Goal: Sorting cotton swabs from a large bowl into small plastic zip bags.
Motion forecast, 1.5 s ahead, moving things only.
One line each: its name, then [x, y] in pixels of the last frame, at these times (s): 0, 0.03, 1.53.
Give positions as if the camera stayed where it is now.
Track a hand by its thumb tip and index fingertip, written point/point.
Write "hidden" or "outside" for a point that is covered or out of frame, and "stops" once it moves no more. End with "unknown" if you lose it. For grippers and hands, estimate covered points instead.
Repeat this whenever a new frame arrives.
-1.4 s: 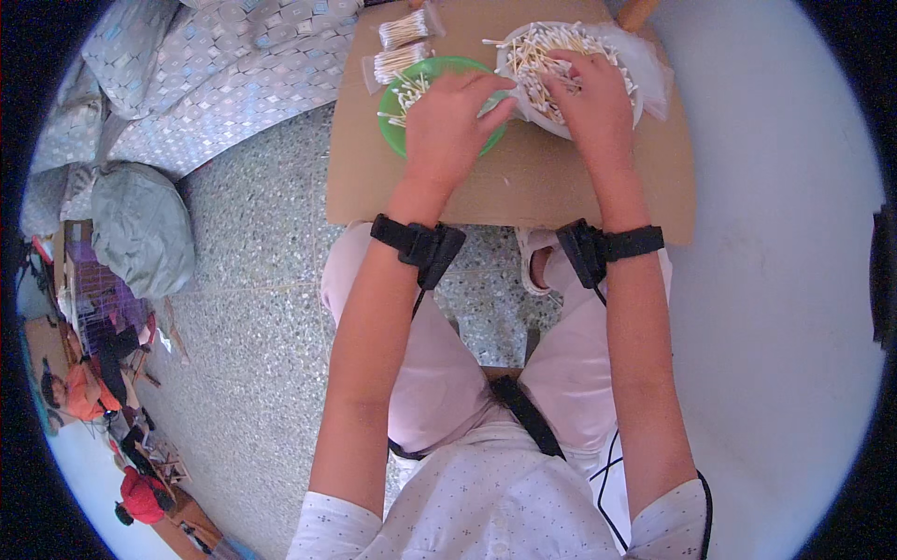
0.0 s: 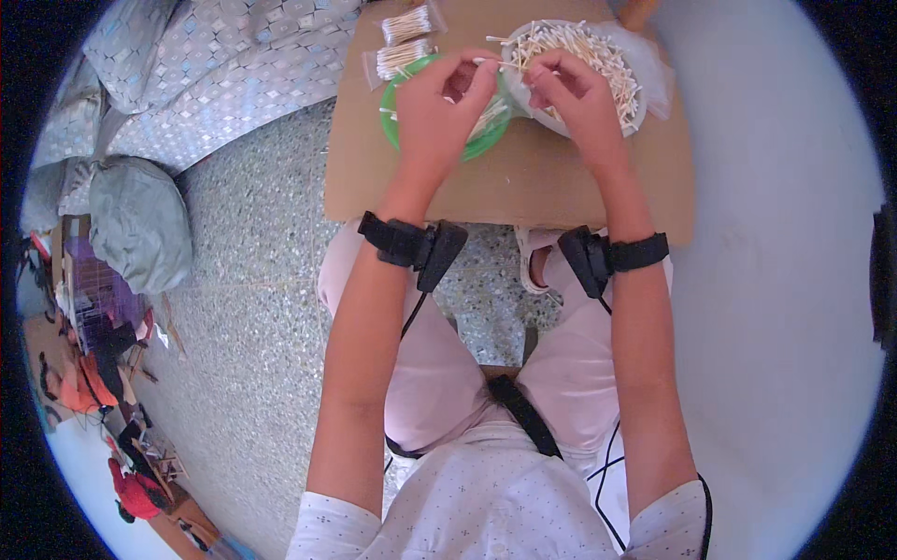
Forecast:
left hand: [491, 68]/[489, 65] [490, 67]/[488, 64] [524, 101]/[501, 88]
right hand: [539, 64]/[533, 66] [532, 72]/[526, 73] [566, 55]/[554, 49]

